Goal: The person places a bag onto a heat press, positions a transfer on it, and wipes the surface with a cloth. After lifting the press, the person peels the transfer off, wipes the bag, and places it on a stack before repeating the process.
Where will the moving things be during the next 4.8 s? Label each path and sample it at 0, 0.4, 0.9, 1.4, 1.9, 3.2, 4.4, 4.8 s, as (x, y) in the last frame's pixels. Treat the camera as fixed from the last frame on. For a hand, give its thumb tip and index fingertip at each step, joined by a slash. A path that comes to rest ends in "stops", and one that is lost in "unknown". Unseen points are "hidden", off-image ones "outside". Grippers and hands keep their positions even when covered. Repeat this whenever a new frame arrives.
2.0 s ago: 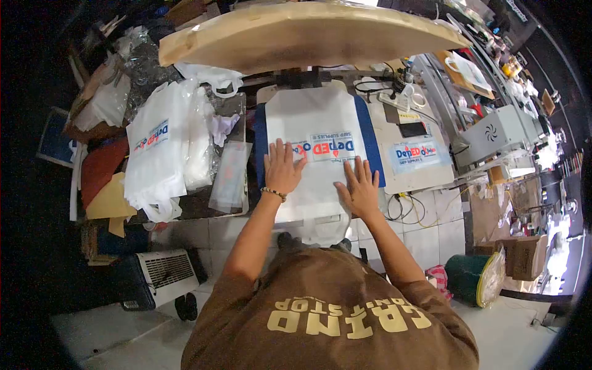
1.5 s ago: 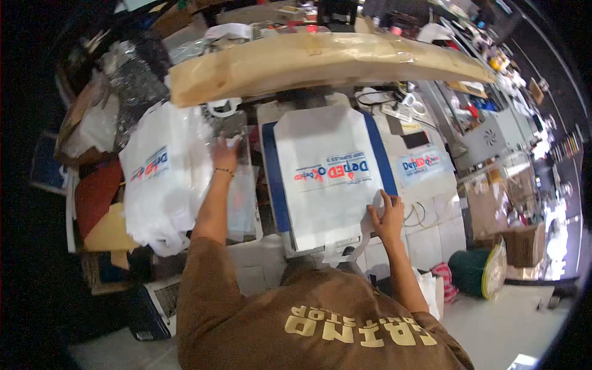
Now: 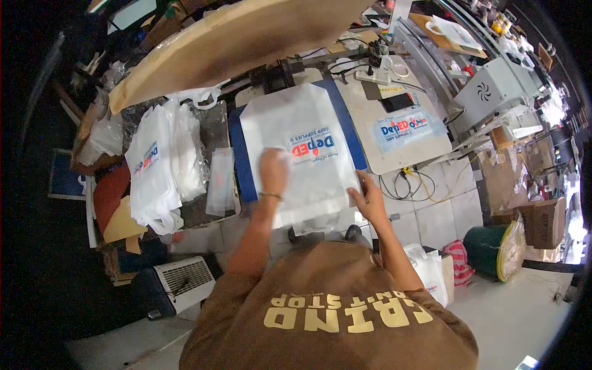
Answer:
white wiping cloth: (282, 157) (306, 152) (333, 150) (270, 152) (168, 78) (274, 155) (324, 133) (260, 148)
left hand: (289, 159)/(289, 154) (309, 152)/(308, 148) (330, 152)/(331, 148) (286, 154)/(280, 152) (184, 61)/(165, 70) (282, 159)/(282, 155) (325, 135)/(327, 130) (260, 149)/(262, 143)

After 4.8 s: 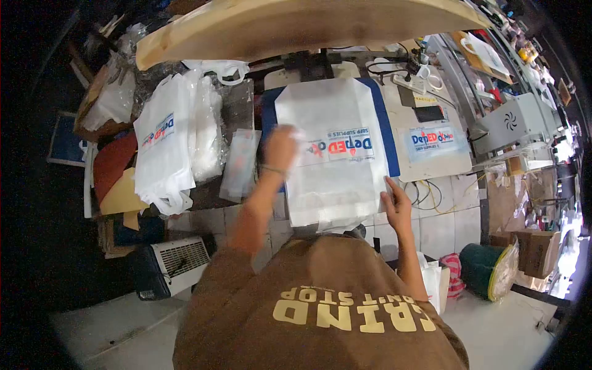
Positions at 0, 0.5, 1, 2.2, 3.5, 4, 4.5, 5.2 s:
white wiping cloth: (292, 137) (237, 147) (233, 151) stops
left hand: (294, 138)/(296, 131) (222, 135)/(216, 122) (296, 140)/(291, 130) (326, 176)/(329, 172) (365, 153)/(361, 152) (359, 143)/(357, 142) (348, 130)/(346, 130) (337, 117)/(335, 118)

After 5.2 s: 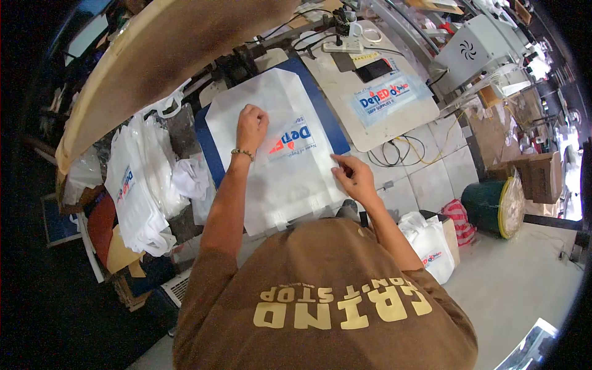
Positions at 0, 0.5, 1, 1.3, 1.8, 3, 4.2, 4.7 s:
white tote bag with DepED logo: (276, 148) (276, 148) (271, 150) (313, 156) (480, 268) (427, 260) hidden hidden
white tote bag with DepED logo: (131, 189) (131, 189) (131, 189) (131, 189) (131, 189) (131, 189) (126, 201) (188, 184)
translucent transfer film: (268, 139) (252, 136) (188, 163) (197, 252) hidden hidden hidden hidden
translucent transfer film: (125, 185) (125, 185) (125, 185) hidden hidden hidden (117, 200) (177, 185)
left hand: (265, 114)/(264, 115) (249, 106)/(247, 107) (154, 165)/(154, 153) (194, 216)/(194, 214) (260, 243)/(261, 240) (244, 242)/(245, 236) (143, 206)/(142, 210) (163, 223)/(166, 220)
right hand: (335, 168)/(334, 155) (335, 168)/(334, 155) (323, 165)/(341, 154) (357, 185)/(370, 175) (454, 281)/(453, 280) (405, 258)/(401, 277) (185, 215)/(197, 217) (201, 206)/(200, 180)

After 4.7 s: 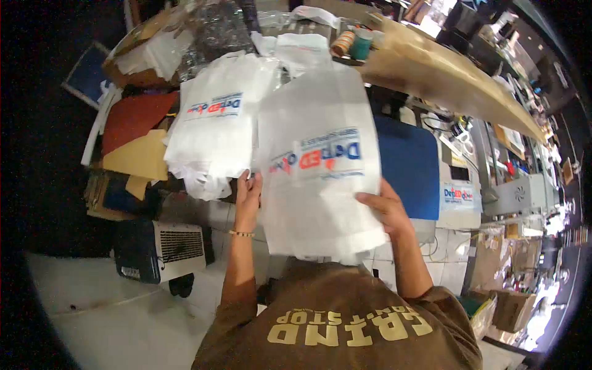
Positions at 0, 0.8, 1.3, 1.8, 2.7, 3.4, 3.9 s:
white tote bag with DepED logo: (319, 162) (389, 181) (394, 181) stops
translucent transfer film: (316, 155) (396, 177) stops
heat press upper plate with handle: (449, 83) (449, 83) (438, 81) (438, 120) (428, 194) (407, 187) (404, 186)
left hand: (260, 175)/(252, 172) (372, 168)/(356, 156) (552, 78)/(551, 62) unknown
right hand: (357, 194)/(358, 172) (410, 207)/(425, 189) (401, 209)/(417, 189) unknown

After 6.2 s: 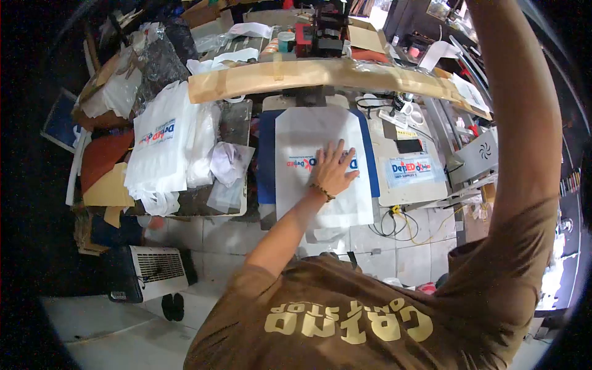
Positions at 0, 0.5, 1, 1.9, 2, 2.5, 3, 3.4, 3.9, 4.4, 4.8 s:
white wiping cloth: (228, 163) (228, 163) (228, 164) (345, 157) (350, 155) (344, 163) (351, 152) (324, 156) (304, 159) (295, 170) (324, 172)
heat press upper plate with handle: hidden hidden (326, 65) (323, 53) stops

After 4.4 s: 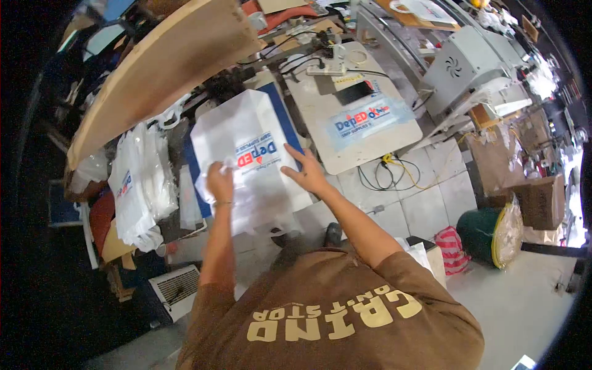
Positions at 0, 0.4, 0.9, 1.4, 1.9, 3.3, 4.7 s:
white wiping cloth: (215, 179) (236, 172) (242, 151) (186, 177) (176, 185) (177, 179) (177, 179)
left hand: (235, 167)/(230, 164) (257, 158)/(252, 155) (270, 133)/(266, 130) (182, 164)/(178, 160) (161, 172)/(159, 164) (220, 177)/(221, 176) (270, 152)/(268, 154)

